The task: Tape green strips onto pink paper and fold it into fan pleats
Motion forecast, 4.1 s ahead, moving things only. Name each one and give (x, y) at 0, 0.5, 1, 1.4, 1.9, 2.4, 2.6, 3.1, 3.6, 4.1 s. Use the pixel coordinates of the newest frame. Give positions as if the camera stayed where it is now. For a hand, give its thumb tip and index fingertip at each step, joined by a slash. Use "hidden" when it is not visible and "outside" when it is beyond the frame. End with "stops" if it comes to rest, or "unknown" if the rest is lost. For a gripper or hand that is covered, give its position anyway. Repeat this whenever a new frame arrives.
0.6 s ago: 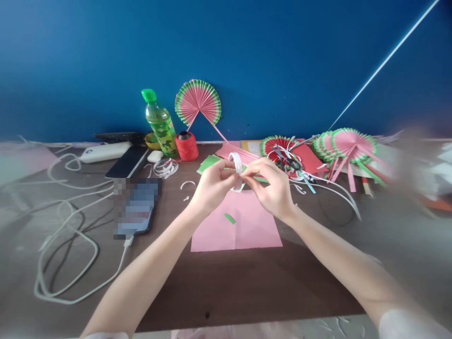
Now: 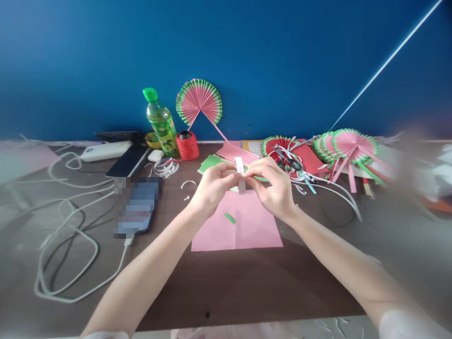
white tape roll: (240, 173) (233, 168) (225, 167) (225, 167) (226, 167) (229, 167) (231, 177) stops
left hand: (242, 175)/(241, 171) (238, 170)/(237, 164) (229, 163)/(230, 158) (233, 173)/(234, 157) (238, 177)/(239, 157) (232, 171)/(234, 153) (234, 178)/(235, 156) (238, 183)/(251, 168) (236, 183)/(247, 168) (231, 177)/(242, 166)
right hand: (248, 177)/(244, 180) (243, 179)/(241, 182) (241, 186)/(236, 190) (242, 182)/(239, 183) (244, 179)/(242, 177) (241, 184)/(239, 183) (245, 176)/(245, 174) (255, 166)/(256, 169) (252, 167)/(257, 172) (261, 155)/(266, 163)

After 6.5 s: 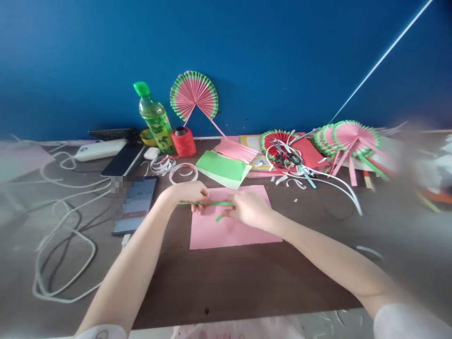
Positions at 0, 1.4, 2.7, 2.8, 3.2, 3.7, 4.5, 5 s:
long green paper strip: (210, 203) (229, 200) stops
short green paper strip: (220, 218) (258, 197) stops
piece of white double-sided tape: hidden hidden hidden hidden (271, 190) (249, 187) (242, 188) (242, 188)
left hand: (211, 205)/(206, 210) (225, 200)/(221, 200) (229, 202)/(221, 198) (229, 201)/(221, 198) (223, 178)/(220, 187) (242, 187)/(241, 194) (229, 196)/(230, 199) (230, 195)/(229, 199)
right hand: (220, 212)/(231, 210) (259, 196)/(271, 196) (262, 194)/(271, 197) (260, 193)/(271, 196) (254, 179)/(261, 189) (248, 177)/(252, 178) (263, 196)/(267, 193) (268, 195)/(268, 194)

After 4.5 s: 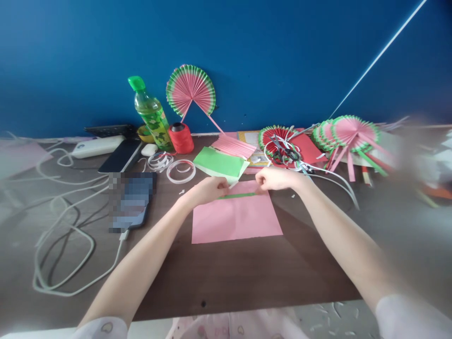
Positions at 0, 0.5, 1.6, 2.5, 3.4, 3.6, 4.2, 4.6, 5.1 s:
piece of white double-sided tape: (239, 185) (239, 184) (239, 184) (237, 184) (233, 183) (249, 188) (256, 192) stops
left hand: (225, 192)/(226, 195) (227, 192)/(226, 195) (227, 189)/(225, 194) (226, 185)/(221, 191) (228, 183)/(225, 190) (242, 188)/(238, 196) (247, 188)/(247, 196) (249, 189)/(248, 197) (252, 189)/(249, 198)
right hand: (260, 192)/(264, 189) (265, 191)/(264, 190) (263, 192)/(265, 190) (263, 191)/(265, 191) (260, 179)/(265, 181) (260, 177)/(264, 180) (263, 175)/(268, 180) stops

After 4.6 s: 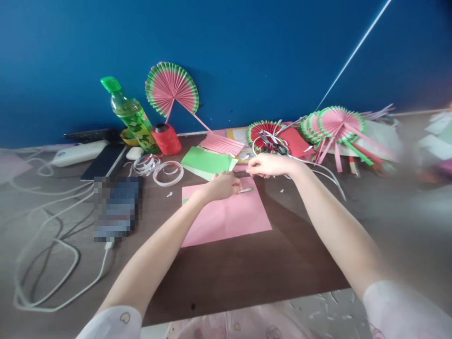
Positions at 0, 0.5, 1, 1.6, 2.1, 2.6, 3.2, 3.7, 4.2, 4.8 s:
short green paper strip: (246, 190) (246, 190) (246, 190) (246, 191) (246, 191) (246, 191) (246, 187) (246, 183) (244, 164) (242, 167)
piece of white double-sided tape: (245, 190) (245, 190) (246, 190) (246, 191) (245, 191) (245, 191) (245, 191) (247, 182) (239, 171) (240, 170)
left hand: (236, 188)/(236, 196) (239, 188)/(237, 197) (240, 188)/(238, 197) (239, 190)/(239, 196) (239, 190)/(239, 195) (240, 190)/(238, 196) (240, 190)/(237, 195) (239, 184)/(238, 191) (236, 171)/(233, 182) (237, 172)/(234, 182)
right hand: (248, 173)/(254, 178) (250, 174)/(254, 177) (251, 181)/(255, 182) (256, 192)/(257, 187) (254, 191)/(259, 186) (255, 189)/(258, 183) (252, 191)/(256, 185) (247, 175)/(257, 179) (246, 173)/(239, 171) (243, 166)/(246, 171)

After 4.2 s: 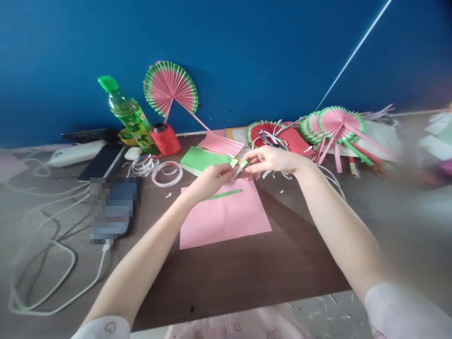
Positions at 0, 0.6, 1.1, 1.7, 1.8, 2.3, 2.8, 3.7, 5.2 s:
long green paper strip: (219, 195) (219, 195) (219, 195) (219, 195) (219, 195) (219, 195) (219, 195) (198, 202) (183, 210)
left hand: (235, 172)/(232, 183) (236, 173)/(233, 183) (237, 172)/(232, 183) (237, 172)/(232, 182) (236, 172)/(232, 182) (233, 171)/(231, 180) (234, 171)/(233, 179) (235, 191)/(233, 189) (234, 193)/(241, 194)
right hand: (245, 174)/(238, 172) (242, 167)/(245, 171) (242, 166)/(243, 171) (245, 167)/(247, 172) (246, 167)/(248, 171) (242, 156)/(244, 164) (236, 170)/(239, 171) (239, 167)/(239, 168) (240, 170)/(241, 170)

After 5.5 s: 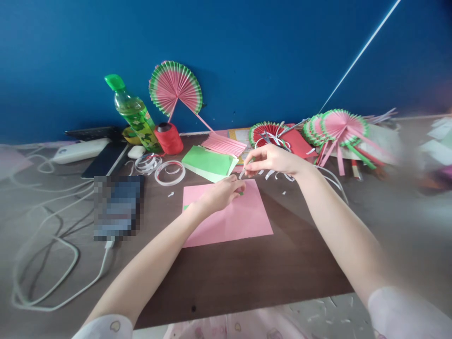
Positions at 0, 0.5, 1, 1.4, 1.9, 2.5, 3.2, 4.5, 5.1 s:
long green paper strip: (186, 207) (203, 208) (224, 208) (225, 214) (218, 206) (218, 207) (220, 208) (221, 210) (219, 203)
left hand: (237, 193)/(243, 194) (237, 194)/(240, 196) (239, 174)/(240, 175) (239, 180)/(243, 181) (237, 180)/(240, 175) (237, 180)/(240, 176) (239, 180)/(240, 175) (244, 182)/(240, 176) (243, 178)/(241, 180)

